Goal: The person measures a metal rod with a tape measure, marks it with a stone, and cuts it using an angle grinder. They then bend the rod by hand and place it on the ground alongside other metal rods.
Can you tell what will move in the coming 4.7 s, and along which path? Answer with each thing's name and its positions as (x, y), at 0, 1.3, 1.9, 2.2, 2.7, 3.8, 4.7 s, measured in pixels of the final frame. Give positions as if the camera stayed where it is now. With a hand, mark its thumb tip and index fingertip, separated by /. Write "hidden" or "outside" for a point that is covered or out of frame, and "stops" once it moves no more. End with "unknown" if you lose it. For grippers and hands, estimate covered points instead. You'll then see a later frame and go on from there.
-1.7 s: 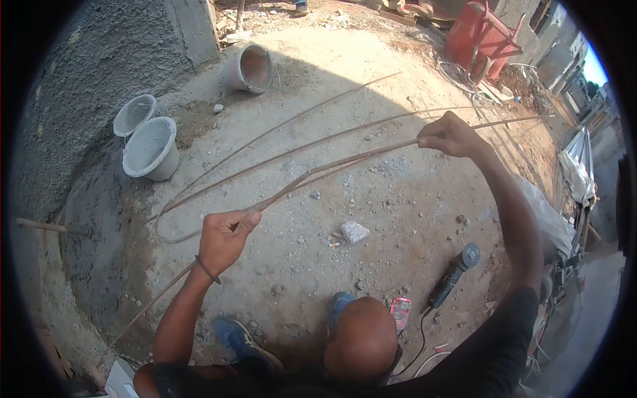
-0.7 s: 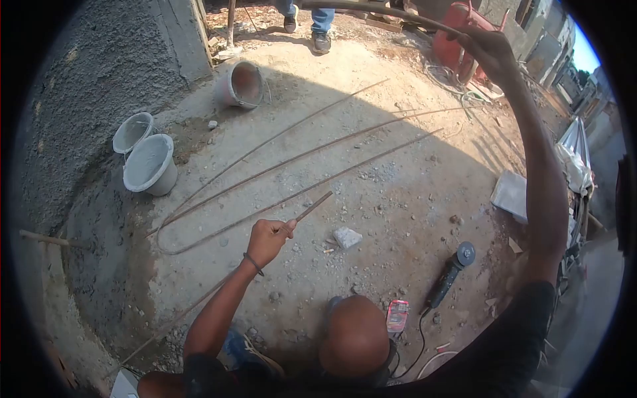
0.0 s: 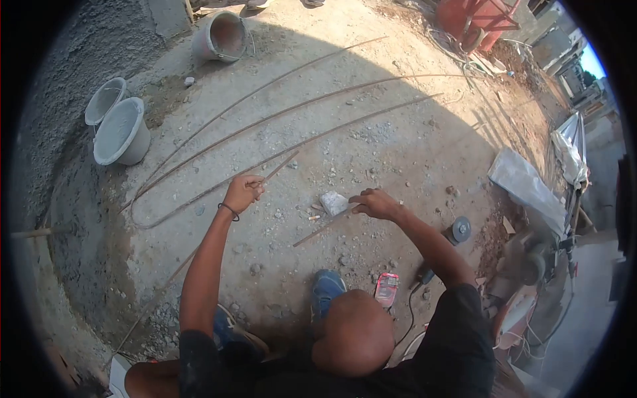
shorter straight metal rod: (201, 246) (222, 262) (304, 225) (311, 218) (296, 232) (246, 266) (246, 266)
thin straight metal rod: (438, 161) (405, 181) stops
long straight metal rod: (284, 112) (284, 112) (284, 112) (284, 112) (284, 112) (233, 161) (186, 275)
U-shaped bent metal rod: (133, 219) (133, 219) (133, 219) (131, 218) (111, 207) (87, 196) (137, 217)
left hand: (262, 189)/(264, 181) (281, 200)/(273, 180) (192, 203)/(187, 193) (192, 203)/(190, 200) (178, 181)/(172, 182) (165, 164)/(158, 171) (186, 266)/(185, 284)
right hand: (355, 212)/(353, 202) (264, 222)/(260, 226) (370, 179)/(367, 182) (360, 181)/(365, 181) (288, 253)/(276, 242) (242, 163)/(246, 157) (229, 243)/(226, 228)

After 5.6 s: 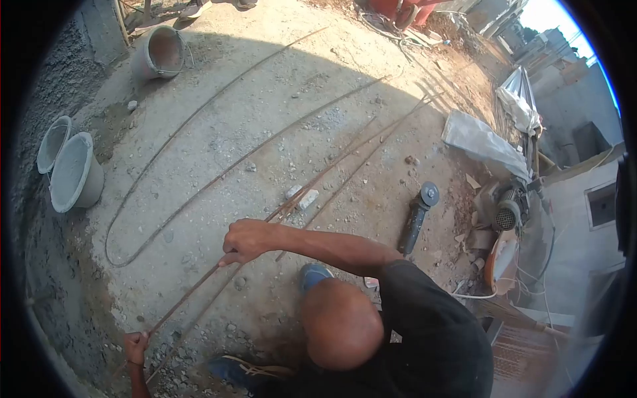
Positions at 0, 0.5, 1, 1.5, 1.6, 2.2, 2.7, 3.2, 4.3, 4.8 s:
shorter straight metal rod: (237, 272) (237, 272) (237, 272) (237, 272) (185, 324) (187, 321) (188, 321) (188, 324) (182, 329) (198, 312)
long straight metal rod: (261, 225) (233, 250) (182, 312) (166, 335) (171, 322) (180, 340) (183, 335) (185, 334) (185, 335) (230, 274)
left hand: (145, 334)/(143, 350) (151, 359)/(149, 362) (156, 350)/(155, 351) (136, 367)/(137, 371) (143, 373)/(147, 376) (150, 368)/(152, 369) (155, 370)/(159, 368) (156, 369)/(158, 366) (153, 370)/(154, 366) (147, 353)/(152, 347)
right hand: (224, 266)/(243, 254) (217, 285)/(211, 277) (218, 262)/(213, 260) (197, 280)/(194, 281) (192, 292)/(189, 292) (201, 320)/(192, 315) (208, 310)/(211, 302) (197, 320)/(202, 313) (199, 322)/(205, 314) (198, 315)/(200, 306)

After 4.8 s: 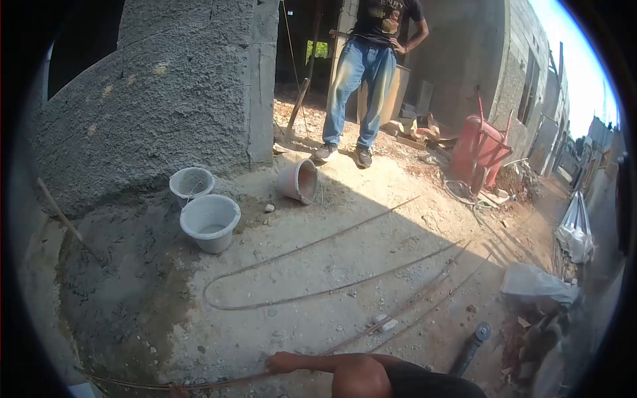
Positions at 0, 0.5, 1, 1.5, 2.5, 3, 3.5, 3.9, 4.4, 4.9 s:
shorter straight metal rod: (249, 379) (248, 379) (258, 376) (303, 362) (341, 347) (341, 347) (341, 347) (341, 347) (341, 346) (348, 342)
long straight metal rod: (309, 358) (308, 360) (310, 360) (346, 344) (374, 328) (374, 328) (374, 328) (374, 328) (372, 328) (377, 326)
left hand: (169, 374)/(177, 375) (165, 381)/(172, 381) (167, 382)/(165, 385) (174, 312)/(170, 301) (328, 319)/(331, 309) (313, 323)/(319, 312) (312, 327)/(315, 315) (305, 331)/(309, 322) (346, 343)/(343, 334) (357, 337)/(345, 347)
right hand: (267, 372)/(270, 368) (266, 375)/(271, 371) (274, 368)/(277, 362) (326, 360)/(320, 349) (355, 356)/(348, 345) (416, 222)/(428, 232) (415, 221)/(429, 232) (395, 287)/(406, 277) (413, 335)/(416, 332) (414, 329)/(415, 328)

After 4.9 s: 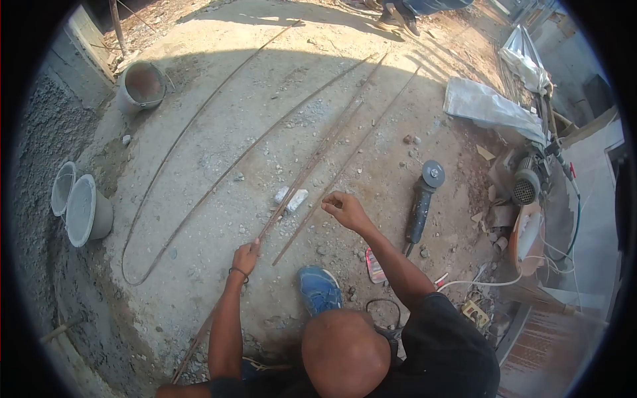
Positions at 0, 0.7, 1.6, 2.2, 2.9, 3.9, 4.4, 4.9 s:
shorter straight metal rod: (251, 251) (216, 318) (200, 337) (175, 359) (224, 308) (215, 290) (220, 290) (238, 269)
long straight metal rod: (272, 219) (235, 286) (219, 305) (185, 337) (246, 274) (250, 241) (250, 246) (263, 235)
left hand: (259, 239)/(257, 252) (256, 255)/(256, 268) (245, 265)/(244, 281) (195, 328)/(198, 334) (203, 321)/(204, 325) (248, 248)/(243, 256) (251, 254)/(245, 258) (249, 254)/(244, 258)
right hand: (323, 205)/(326, 201) (279, 232)/(270, 221) (269, 236)/(259, 229) (209, 310)/(201, 305) (222, 322)/(222, 316) (219, 322)/(209, 316) (246, 331)/(231, 320) (418, 211)/(432, 205)

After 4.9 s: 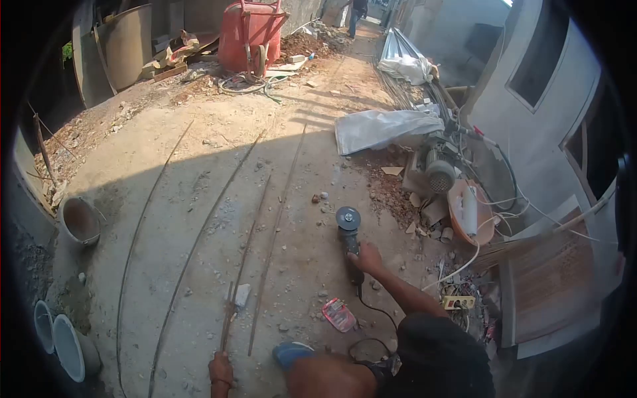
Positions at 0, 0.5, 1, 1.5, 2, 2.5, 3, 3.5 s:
shorter straight metal rod: (221, 368) (213, 368) (206, 382) outside (218, 382) (216, 383) (215, 390) outside
long straight metal rod: (226, 333) (222, 326) (214, 344) (219, 362) (221, 344) (220, 343) (220, 351) (217, 365)
left hand: (224, 353)/(222, 358) (219, 353)/(219, 361) (213, 362)/(214, 369) (221, 377)/(215, 378) (221, 380)/(214, 377) (222, 379)/(215, 378) (220, 376)/(217, 378) (218, 374)/(217, 377)
right hand: (346, 257)/(358, 246) (344, 263)/(359, 250) (345, 259)/(357, 246) (344, 256)/(356, 245) (240, 323)/(243, 322) (218, 330)/(222, 336) stops

